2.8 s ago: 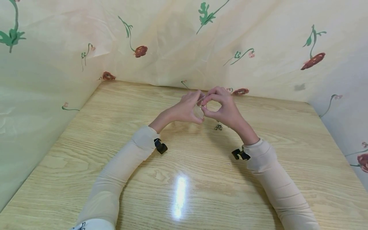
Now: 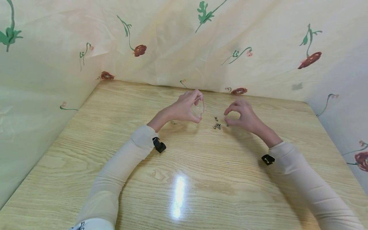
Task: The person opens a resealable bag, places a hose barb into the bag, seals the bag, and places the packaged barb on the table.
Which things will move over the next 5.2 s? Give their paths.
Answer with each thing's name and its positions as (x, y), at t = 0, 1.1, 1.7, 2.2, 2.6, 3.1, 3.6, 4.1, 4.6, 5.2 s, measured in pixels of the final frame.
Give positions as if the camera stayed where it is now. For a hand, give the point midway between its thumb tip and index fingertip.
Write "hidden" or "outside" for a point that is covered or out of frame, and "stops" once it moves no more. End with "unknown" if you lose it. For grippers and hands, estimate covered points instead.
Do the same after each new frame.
small metal hose barb: (228, 125) (228, 125) (227, 126) (227, 125) (228, 125) (229, 126) (228, 127) (228, 125) (227, 122) (224, 118)
right hand: (232, 117) (235, 125) (234, 127) (234, 127) (234, 127) (235, 127) (235, 128) (236, 126) (235, 123) (231, 117)

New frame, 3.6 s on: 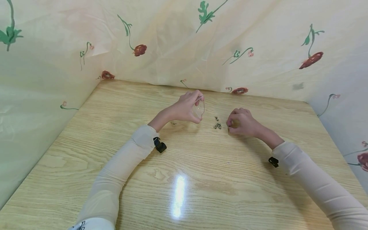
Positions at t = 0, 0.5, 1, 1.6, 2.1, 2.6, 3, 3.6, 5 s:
small metal hose barb: (228, 127) (228, 125) (227, 123) (224, 118) (218, 110) (214, 102) (213, 101) (210, 104) (203, 107)
right hand: (236, 128) (236, 127) (235, 124) (231, 118) (225, 109) (220, 101) (219, 101) (217, 103) (210, 107)

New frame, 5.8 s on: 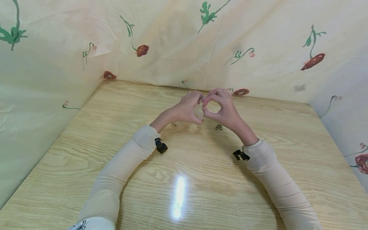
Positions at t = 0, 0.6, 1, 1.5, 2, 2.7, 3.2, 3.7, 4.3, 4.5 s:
right hand: (210, 107) (209, 107) (214, 103) (221, 103) (227, 109) (228, 119) (229, 124) (228, 128) stops

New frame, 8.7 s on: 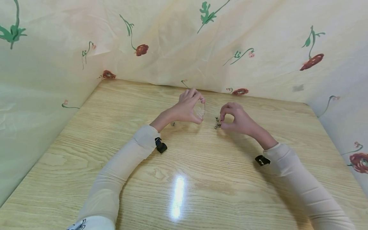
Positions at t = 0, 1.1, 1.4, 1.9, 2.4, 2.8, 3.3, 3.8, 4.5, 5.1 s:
small metal hose barb: (221, 122) (216, 108) (211, 105) (207, 107) (206, 107) (206, 107) (205, 108) (198, 113) hidden hidden
right hand: (229, 122) (223, 109) (219, 106) (215, 108) stops

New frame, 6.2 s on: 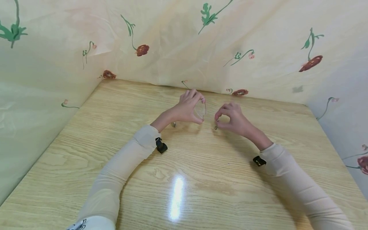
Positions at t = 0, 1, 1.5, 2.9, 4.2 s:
right hand: (222, 122) (222, 129) (222, 130) (224, 134) (223, 134)

